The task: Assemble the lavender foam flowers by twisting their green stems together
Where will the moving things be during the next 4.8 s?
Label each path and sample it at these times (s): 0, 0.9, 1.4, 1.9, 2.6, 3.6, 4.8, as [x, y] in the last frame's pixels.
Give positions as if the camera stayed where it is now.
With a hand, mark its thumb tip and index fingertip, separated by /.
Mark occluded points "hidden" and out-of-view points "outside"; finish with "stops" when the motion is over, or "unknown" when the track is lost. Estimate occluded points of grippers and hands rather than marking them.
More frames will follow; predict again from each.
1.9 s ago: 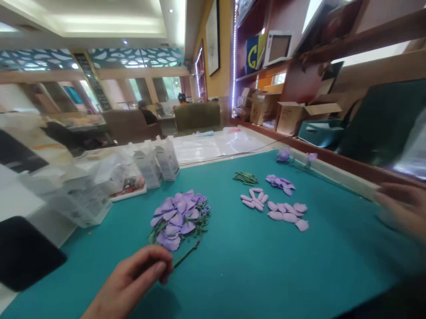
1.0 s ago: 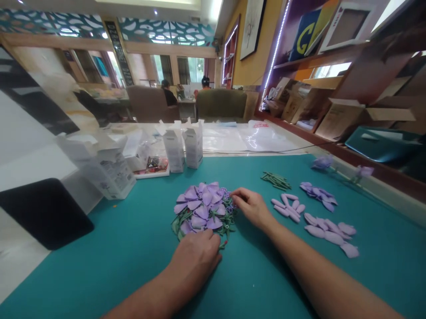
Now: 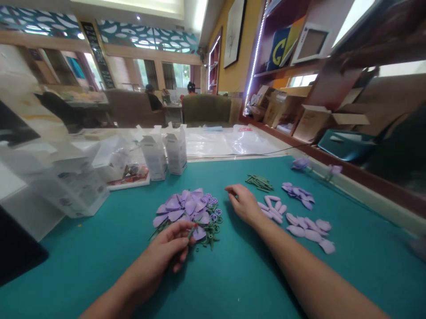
small green stem connector: hidden [243, 191] [233, 199] [218, 200] [201, 218] [198, 222] [196, 221]
left hand: [193, 239]/[196, 228] [194, 238]/[196, 229] [195, 238]/[198, 231] [191, 241]/[194, 232] [195, 233]/[196, 238] [194, 234]/[198, 246] [193, 230]/[193, 243]
right hand: [231, 194]/[225, 191] [249, 192]/[245, 193] [238, 201]/[233, 202] [219, 206]/[214, 199] [201, 213]/[207, 210] [197, 217]/[208, 213] [202, 220]/[201, 217]

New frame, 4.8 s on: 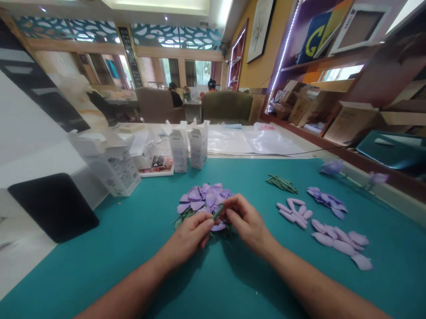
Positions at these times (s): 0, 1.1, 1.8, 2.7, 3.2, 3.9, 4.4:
green stem with red tip: [212, 220] [197, 202] [192, 202] [196, 205] [196, 205] [197, 207] [199, 209]
small green stem connector: [218, 211] [202, 192] [197, 195] [201, 198] [201, 197] [201, 199] [204, 202]
left hand: [215, 219]/[215, 231] [203, 203]/[201, 214] [202, 205]/[193, 215] [205, 209]/[196, 220] [205, 208]/[197, 218] [205, 210]/[198, 219] [207, 213]/[199, 222]
right hand: [225, 211]/[224, 208] [236, 197]/[237, 207] [225, 218]/[217, 218] [219, 228]/[213, 218] [224, 222]/[217, 224] [219, 220]/[215, 223] [221, 219]/[219, 223]

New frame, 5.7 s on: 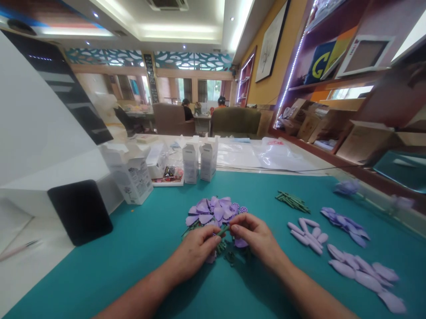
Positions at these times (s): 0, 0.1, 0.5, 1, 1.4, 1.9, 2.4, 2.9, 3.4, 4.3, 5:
left hand: [222, 238]/[224, 245] [222, 240]/[224, 247] [224, 241]/[225, 248] [226, 240]/[225, 250] [225, 240]/[227, 252] [225, 241]/[225, 254] [224, 241]/[224, 253] [223, 241]/[225, 249] [221, 243]/[220, 254] [219, 232]/[222, 237] [226, 240]/[224, 250]
right hand: [230, 227]/[230, 226] [230, 227]/[230, 227] [229, 227]/[231, 230] [229, 227]/[230, 231] [228, 229]/[231, 233] [228, 231]/[231, 234] [227, 231]/[229, 235] [225, 235]/[230, 240] [224, 237]/[230, 243] [228, 227]/[223, 230] [224, 233]/[230, 241]

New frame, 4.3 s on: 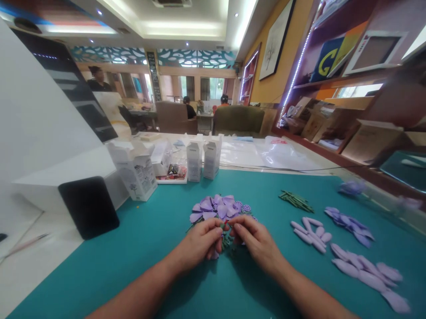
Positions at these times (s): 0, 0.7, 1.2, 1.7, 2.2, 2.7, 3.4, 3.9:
green stem with red tip: [220, 228] [226, 233] [226, 236] [226, 239] [228, 240] [223, 235] [221, 230] [220, 228]
small green stem connector: [230, 226] [231, 231] hidden hidden hidden [259, 203] stops
left hand: [224, 229]/[226, 233] [230, 237]/[228, 247] [231, 237]/[228, 245] [226, 244]/[232, 248] [226, 247]/[231, 250] [224, 239]/[226, 242] [224, 234]/[225, 240] [222, 230]/[223, 235]
right hand: [232, 224]/[227, 227] [228, 230]/[234, 238] [269, 204]/[268, 195] [265, 201]/[273, 200] [259, 204]/[263, 206] [264, 204]/[258, 206] [265, 206]/[256, 200] [261, 205]/[254, 202]

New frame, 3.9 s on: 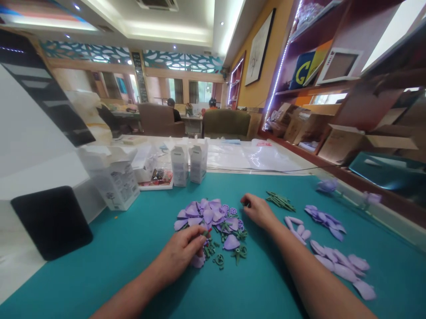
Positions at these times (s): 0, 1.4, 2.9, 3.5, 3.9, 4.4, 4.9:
green stem with red tip: [204, 235] [199, 229] [199, 229] [199, 230] [198, 225] [199, 224] [179, 259]
small green stem connector: [246, 205] [209, 216] [207, 217] [206, 221] [205, 218] [203, 218] [194, 213]
left hand: [206, 237]/[208, 242] [203, 231]/[207, 228] [203, 231]/[200, 246] [202, 231]/[199, 246] [201, 229]/[202, 241] [203, 225]/[205, 234] [196, 226]/[202, 218]
right hand: [247, 208]/[240, 205] [210, 212]/[218, 209] [206, 217]/[215, 212] [206, 219]/[214, 214] [206, 220]/[211, 212] [209, 217]/[208, 215] [213, 209]/[215, 215]

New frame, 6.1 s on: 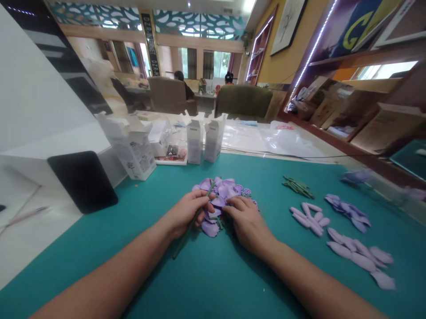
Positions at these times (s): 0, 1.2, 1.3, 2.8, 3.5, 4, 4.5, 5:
green stem with red tip: [190, 226] [208, 204] [208, 204] [213, 205] [217, 207] [221, 210] stops
small green stem connector: [210, 189] [215, 195] [215, 195] [219, 197] [225, 203] [228, 206] stops
left hand: [212, 200]/[215, 198] [212, 204]/[216, 203] [213, 204]/[216, 203] [217, 209]/[220, 209] [219, 209]/[221, 217] [222, 213]/[223, 221] [222, 214]/[226, 221] [223, 215]/[227, 221]
right hand: [233, 214]/[220, 211] [230, 215]/[224, 218] [231, 214]/[225, 218] [231, 215]/[233, 220] [234, 203]/[232, 203] [233, 201]/[235, 204] stops

